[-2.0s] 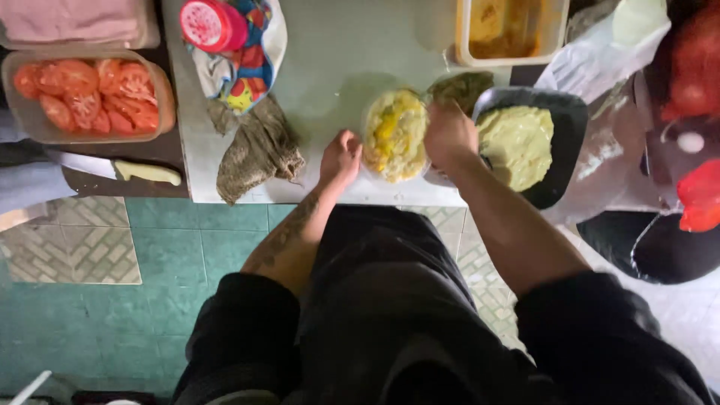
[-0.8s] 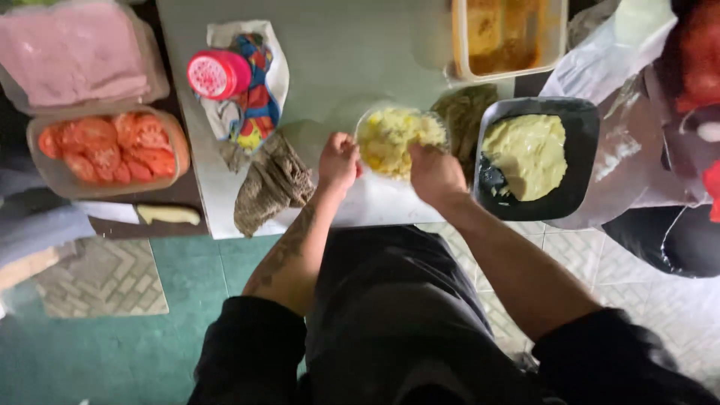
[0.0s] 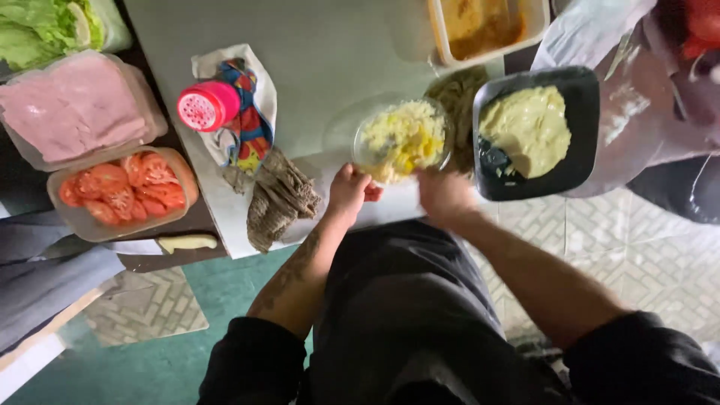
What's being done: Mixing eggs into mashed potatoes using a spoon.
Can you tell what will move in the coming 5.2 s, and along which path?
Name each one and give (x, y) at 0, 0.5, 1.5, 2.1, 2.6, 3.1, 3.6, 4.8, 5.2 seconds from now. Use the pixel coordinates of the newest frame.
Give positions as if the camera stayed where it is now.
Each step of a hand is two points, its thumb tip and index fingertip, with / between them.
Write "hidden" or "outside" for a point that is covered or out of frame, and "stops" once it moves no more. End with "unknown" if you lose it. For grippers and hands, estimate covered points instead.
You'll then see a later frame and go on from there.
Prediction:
clear plastic bowl of mashed potato and egg: (403, 138) (402, 139) (409, 150) (408, 158) (408, 163) (397, 165) stops
metal spoon: (403, 171) hidden hidden hidden (430, 184) (425, 191) stops
white egg: (716, 73) (716, 73) (716, 73) (716, 73) (716, 73) (716, 73) outside (446, 218) (400, 200)
left hand: (368, 175)/(365, 175) (371, 175)/(371, 180) (370, 159)/(368, 166) (372, 166)/(369, 172) (369, 165)/(367, 168) (315, 238)/(315, 241) (416, 280)/(416, 270) (333, 362)/(325, 356) (346, 358)/(339, 352)
right hand: (417, 183)/(414, 179) (433, 166)/(435, 158) (418, 181)/(412, 163) (433, 172)/(433, 172) (438, 213)/(444, 193) (713, 99)/outside (702, 102)/(705, 92) (427, 218)/(441, 199) (386, 212)/(395, 184)

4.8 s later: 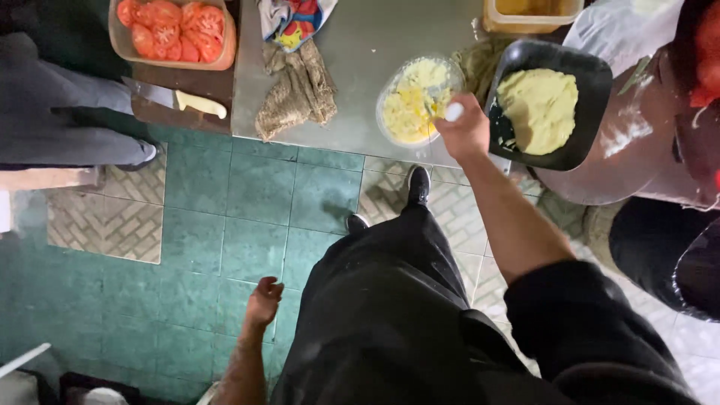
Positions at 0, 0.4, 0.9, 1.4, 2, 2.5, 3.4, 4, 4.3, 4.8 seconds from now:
white egg: (453, 111) (417, 95) (449, 67) (576, 140) outside hidden hidden hidden hidden hidden
left hand: (281, 286)/(275, 280) (297, 277)/(291, 274) (311, 259)/(304, 255) (298, 262)/(292, 256) (336, 242)/(337, 234) (389, 139)/(389, 125) (399, 100)/(396, 101) (606, 151)/(606, 146) outside (489, 296)/(486, 287)
right hand: (434, 119)/(453, 105) (399, 107)/(415, 90) (435, 62)/(437, 56) (613, 133)/(595, 125) outside (577, 319)/(566, 310) (525, 370)/(523, 367) (545, 392)/(542, 387) outside outside

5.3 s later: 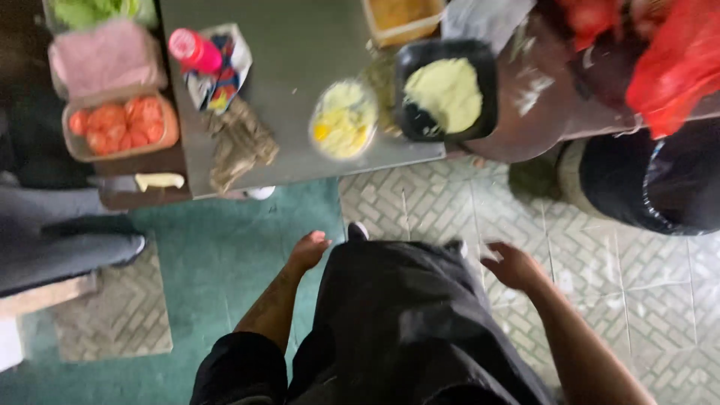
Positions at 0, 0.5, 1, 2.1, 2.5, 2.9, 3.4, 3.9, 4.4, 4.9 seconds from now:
metal spoon: (371, 124) (364, 140) (321, 127) (364, 131) (360, 99) (351, 136) (346, 124) (340, 125) (334, 126) (356, 120)
left hand: (331, 241)/(325, 234) (332, 212)/(328, 202) (322, 154)/(320, 154) (321, 145)/(320, 146) stops
right hand: (481, 261)/(488, 244) (367, 160)/(367, 144) (332, 127)/(333, 126) (373, 121)/(377, 119) (366, 107)/(369, 110) (352, 112)/(354, 113) (354, 128)/(354, 128) (361, 130)/(365, 135) (343, 128)/(342, 129) (356, 113)/(359, 116)

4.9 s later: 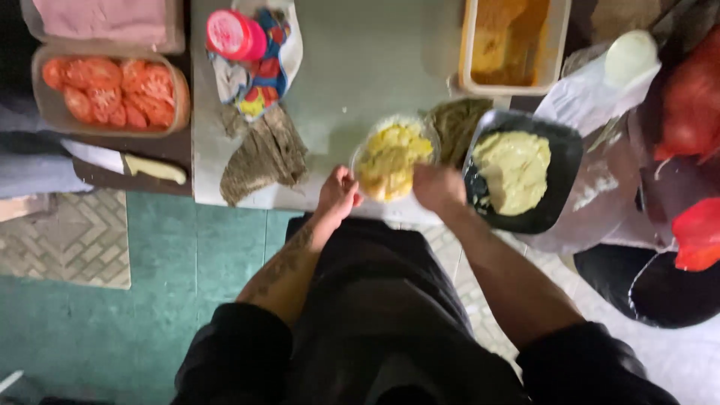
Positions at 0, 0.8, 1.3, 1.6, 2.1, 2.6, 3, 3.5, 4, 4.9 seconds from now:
clear plastic bowl of mashed potato and egg: (395, 158) (397, 164) (391, 162) (387, 169) (384, 161) (393, 165) (395, 170) (402, 174) (410, 167) (407, 160)
metal spoon: (405, 169) (386, 175) (412, 170) (391, 188) (394, 178) (398, 176) (405, 177) (413, 178) (420, 180) (399, 182)
left hand: (358, 184)/(354, 183) (352, 169)/(347, 161) (350, 171)/(347, 164) (350, 175)/(352, 174) (352, 185)/(353, 179) (361, 184)/(364, 192) (364, 150)/(360, 152) (357, 177)/(356, 181) (361, 172)/(360, 179) (356, 173)/(351, 176)
right hand: (415, 174)/(415, 173) (409, 175)/(404, 168) (418, 180)/(415, 176) (408, 201)/(401, 193) (409, 193)/(405, 187) (417, 182)/(415, 179) (411, 181)/(406, 173) (412, 186)/(410, 187) (424, 198)/(420, 190) (411, 201)/(404, 186)

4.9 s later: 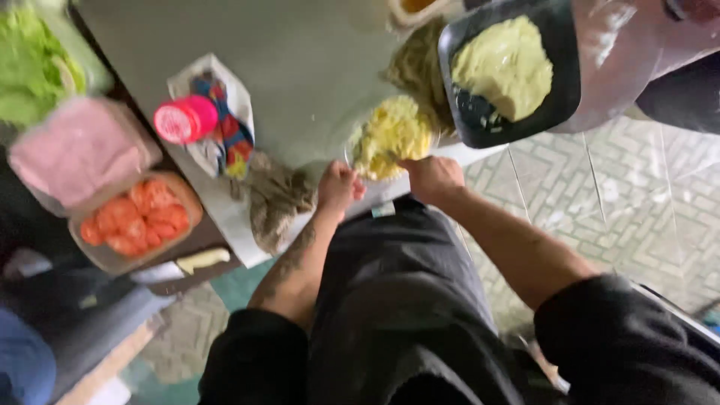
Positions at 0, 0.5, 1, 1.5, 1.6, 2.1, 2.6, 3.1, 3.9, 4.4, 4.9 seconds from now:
clear plastic bowl of mashed potato and egg: (391, 136) (401, 150) (399, 148) (397, 145) (397, 150) (395, 143) (391, 139) (393, 139) (390, 148) stops
metal spoon: (397, 160) (409, 156) (407, 156) (393, 175) (390, 179) (384, 168) (378, 157) (378, 172) (409, 158) (420, 161) (420, 168)
left hand: (358, 171)/(356, 176) (359, 168)/(358, 170) (358, 169)/(359, 174) (355, 170)/(356, 178) (354, 169)/(356, 177) (355, 168)/(355, 176) (351, 163)/(351, 171) (350, 171)/(351, 178) (350, 182)/(352, 190) stops
right hand: (417, 171)/(404, 160) (413, 168)/(405, 158) (415, 157)/(408, 151) (401, 162)/(399, 156) (402, 178)/(399, 172) (421, 147)/(422, 151) (390, 163)/(387, 161) (397, 190)/(389, 175) (415, 163)/(411, 155) (420, 184)/(417, 172) (426, 189)/(426, 183)

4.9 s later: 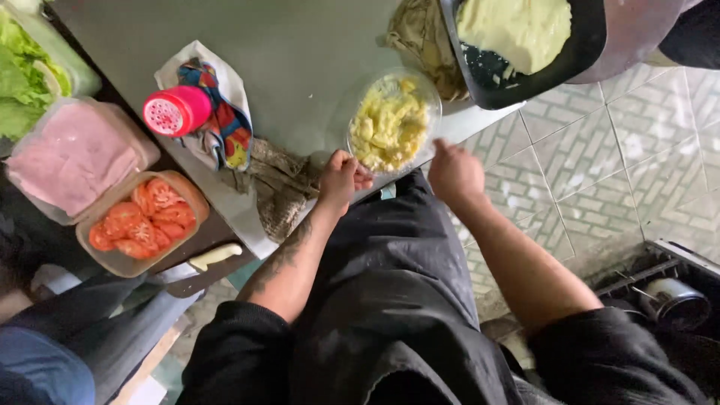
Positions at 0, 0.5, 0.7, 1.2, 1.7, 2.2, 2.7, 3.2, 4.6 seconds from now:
clear plastic bowl of mashed potato and egg: (394, 120) (397, 131) (397, 133) (393, 144) (392, 141) (401, 129) (395, 134) (390, 131) (388, 129)
metal spoon: (425, 136) (427, 144) (411, 153) (414, 152) (410, 135) (420, 126) (427, 135) (417, 134) (372, 143)
left hand: (355, 162)/(356, 169) (359, 162)/(361, 169) (358, 157)/(359, 165) (347, 154)/(349, 161) (347, 149)/(349, 157) (349, 146)/(352, 153) (349, 153)/(351, 160) (343, 150)/(345, 159) (338, 145)/(343, 152)
right hand: (435, 158)/(433, 152) (439, 153)/(440, 150) (422, 154)/(418, 156) (416, 153)/(416, 152) (413, 150)/(410, 148) (422, 140)/(419, 138) (438, 141)/(432, 138) (430, 140)/(424, 136) (389, 154)/(383, 150)

